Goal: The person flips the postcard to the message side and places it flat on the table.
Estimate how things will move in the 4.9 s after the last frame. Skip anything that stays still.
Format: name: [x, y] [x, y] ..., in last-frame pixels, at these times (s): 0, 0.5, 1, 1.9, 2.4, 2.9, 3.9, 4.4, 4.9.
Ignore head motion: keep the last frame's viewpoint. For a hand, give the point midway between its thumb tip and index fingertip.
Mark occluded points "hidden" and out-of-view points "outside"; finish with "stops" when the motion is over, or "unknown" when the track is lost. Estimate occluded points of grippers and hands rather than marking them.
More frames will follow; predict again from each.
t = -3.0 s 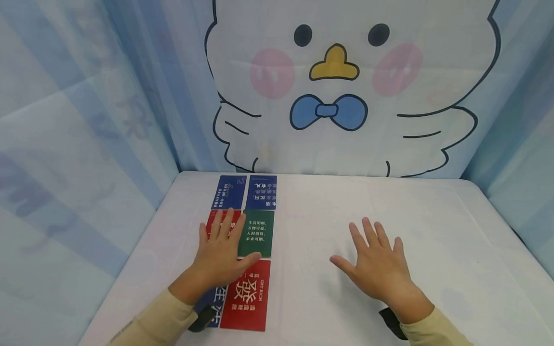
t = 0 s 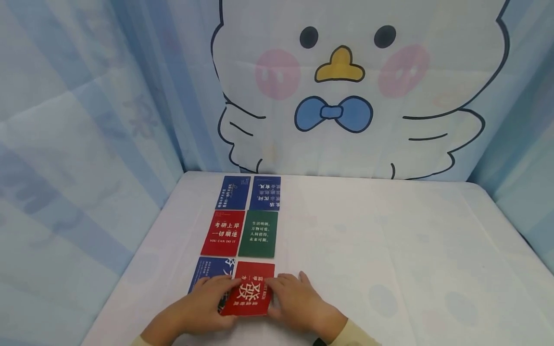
red postcard with large 發 character: [249, 289] [249, 287] [248, 289] [252, 274] [251, 270] [252, 275] [251, 286] [251, 292] [250, 295]
left hand: [243, 302] [237, 293] [237, 288] [235, 271] [236, 269] [237, 271] [239, 280] [241, 286] [241, 291]
right hand: [266, 297] [268, 290] [270, 284] [275, 265] [269, 267] [270, 271] [270, 279] [269, 284] [268, 288]

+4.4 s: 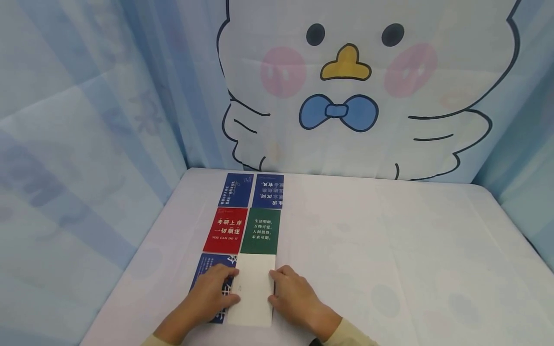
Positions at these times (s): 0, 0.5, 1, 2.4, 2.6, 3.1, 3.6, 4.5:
left hand: [243, 284] [243, 289] [243, 290] [246, 291] [246, 291] [247, 286] [254, 248] [260, 243]
right hand: [272, 282] [270, 286] [270, 287] [272, 286] [271, 286] [275, 271] [281, 241] [275, 240]

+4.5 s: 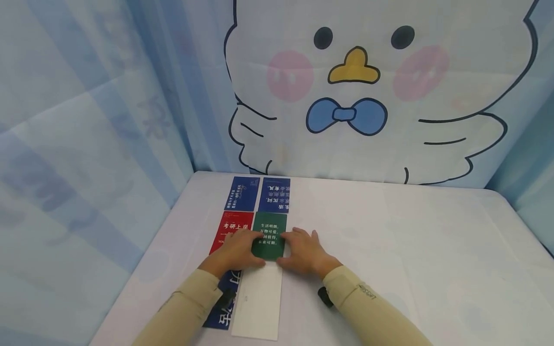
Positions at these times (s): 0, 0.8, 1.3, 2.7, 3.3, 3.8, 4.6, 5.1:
left hand: [266, 248] [264, 245] [261, 246] [251, 231] [256, 230] [259, 234] [263, 240] [262, 242]
right hand: [281, 245] [282, 241] [284, 240] [291, 220] [288, 228] [287, 230] [288, 236] [287, 238]

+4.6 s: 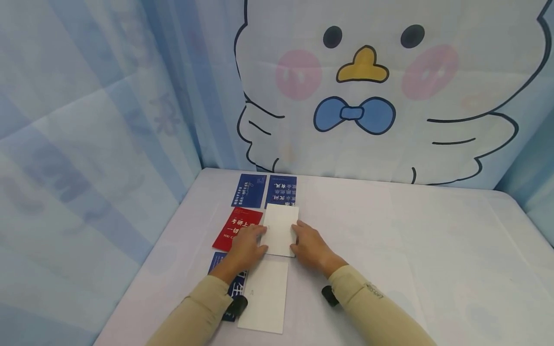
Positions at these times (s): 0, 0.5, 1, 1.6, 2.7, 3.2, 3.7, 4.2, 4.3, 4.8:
left hand: [269, 237] [269, 239] [267, 240] [266, 242] [265, 240] [263, 241] [263, 240] [266, 234] [267, 230] [266, 204]
right hand: [294, 233] [293, 235] [291, 237] [290, 240] [289, 240] [290, 240] [289, 240] [290, 238] [292, 237] [301, 206]

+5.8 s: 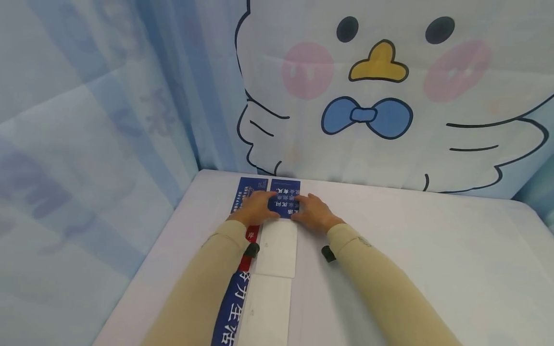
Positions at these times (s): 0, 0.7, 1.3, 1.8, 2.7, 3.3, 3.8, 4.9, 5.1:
blue postcard with rows of bold white text: [284, 199] [285, 199] [284, 198] [285, 198] [286, 193] [286, 189] [286, 187] [287, 194] [287, 195]
left hand: [280, 203] [279, 206] [279, 207] [277, 204] [273, 190] [273, 185] [276, 186] [277, 195] [277, 197]
right hand: [296, 206] [294, 206] [294, 206] [300, 205] [305, 192] [304, 189] [302, 189] [300, 200] [300, 201]

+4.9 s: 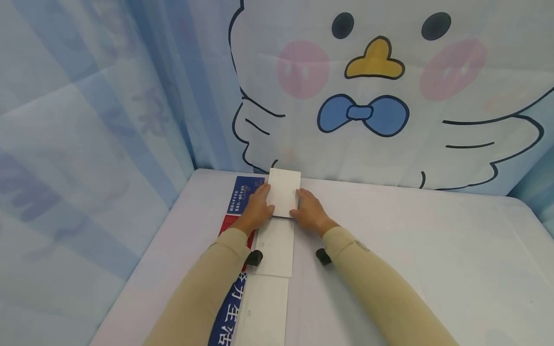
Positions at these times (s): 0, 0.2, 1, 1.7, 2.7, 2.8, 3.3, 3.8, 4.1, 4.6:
left hand: [274, 194] [274, 196] [273, 200] [273, 203] [273, 203] [273, 203] [276, 200] [260, 227] [238, 269] [218, 311]

